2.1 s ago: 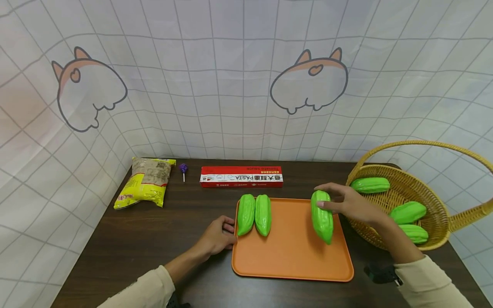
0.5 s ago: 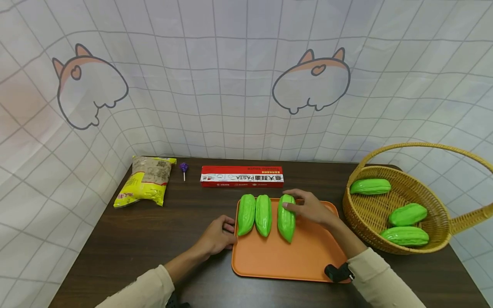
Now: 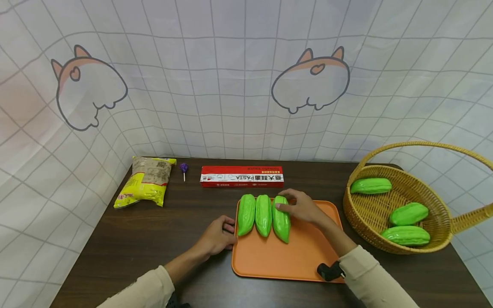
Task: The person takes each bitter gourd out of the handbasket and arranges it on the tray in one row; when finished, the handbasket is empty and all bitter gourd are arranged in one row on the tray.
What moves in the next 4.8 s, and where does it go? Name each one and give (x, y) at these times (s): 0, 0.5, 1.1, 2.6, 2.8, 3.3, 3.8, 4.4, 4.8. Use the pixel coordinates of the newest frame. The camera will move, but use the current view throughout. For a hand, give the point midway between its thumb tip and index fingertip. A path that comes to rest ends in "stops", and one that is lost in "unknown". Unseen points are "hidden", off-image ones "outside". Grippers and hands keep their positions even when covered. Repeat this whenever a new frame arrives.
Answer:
right hand: (276, 198) (277, 200) (277, 198) (329, 187) (341, 187) (366, 178) (376, 174) (371, 178) (367, 180)

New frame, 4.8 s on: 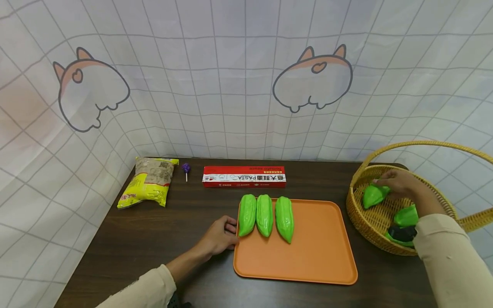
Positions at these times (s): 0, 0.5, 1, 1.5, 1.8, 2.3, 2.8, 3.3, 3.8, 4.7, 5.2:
green bitter gourd: (375, 194) (378, 196) (378, 196) (378, 196) (379, 194) (380, 193) (384, 194) (395, 193) (396, 197) (380, 211) (364, 214)
right hand: (371, 180) (372, 181) (373, 180) (375, 179) (375, 177) (376, 174) (380, 174) (390, 174) (391, 177) (373, 185) (358, 187)

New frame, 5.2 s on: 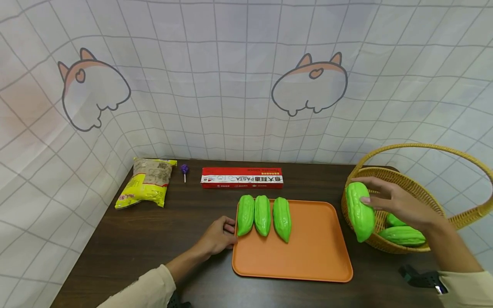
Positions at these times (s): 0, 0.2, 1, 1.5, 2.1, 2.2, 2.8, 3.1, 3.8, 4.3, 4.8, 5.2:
green bitter gourd: (360, 211) (355, 211) (330, 213) (317, 218) (308, 221) (308, 221) (303, 220) stops
right hand: (353, 188) (348, 188) (325, 192) (311, 197) (303, 201) (302, 201) (298, 202) (295, 201) (295, 203) (294, 202) (295, 202) (299, 202)

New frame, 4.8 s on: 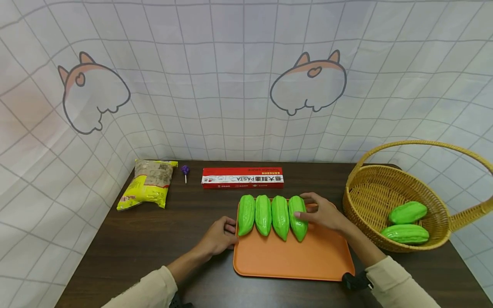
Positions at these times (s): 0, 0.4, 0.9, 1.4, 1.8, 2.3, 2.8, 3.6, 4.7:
green bitter gourd: (408, 212) (408, 212) (408, 212) (408, 212) (408, 212) (408, 212) (408, 212) (401, 210) (394, 204)
right hand: (296, 201) (300, 201) (308, 198) (321, 198) (338, 197) (369, 188) (382, 182) (383, 187) (387, 190)

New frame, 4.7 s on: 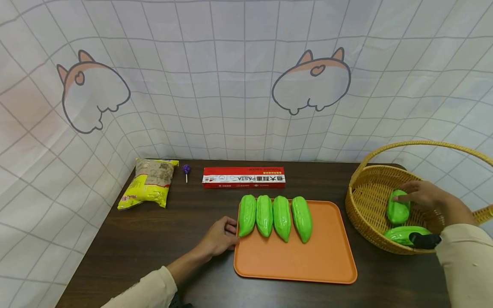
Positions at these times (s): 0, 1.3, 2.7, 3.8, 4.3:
green bitter gourd: (398, 206) (400, 202) (400, 196) (394, 201) (392, 204)
right hand: (391, 191) (389, 186) (388, 180) (381, 182) (380, 184)

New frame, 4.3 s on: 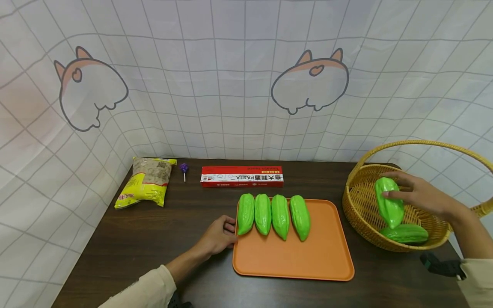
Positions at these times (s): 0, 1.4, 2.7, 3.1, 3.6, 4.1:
green bitter gourd: (389, 202) (374, 210) (338, 218) (328, 221) (322, 220) (318, 218)
right hand: (377, 183) (362, 188) (328, 197) (319, 202) (314, 201) (311, 199)

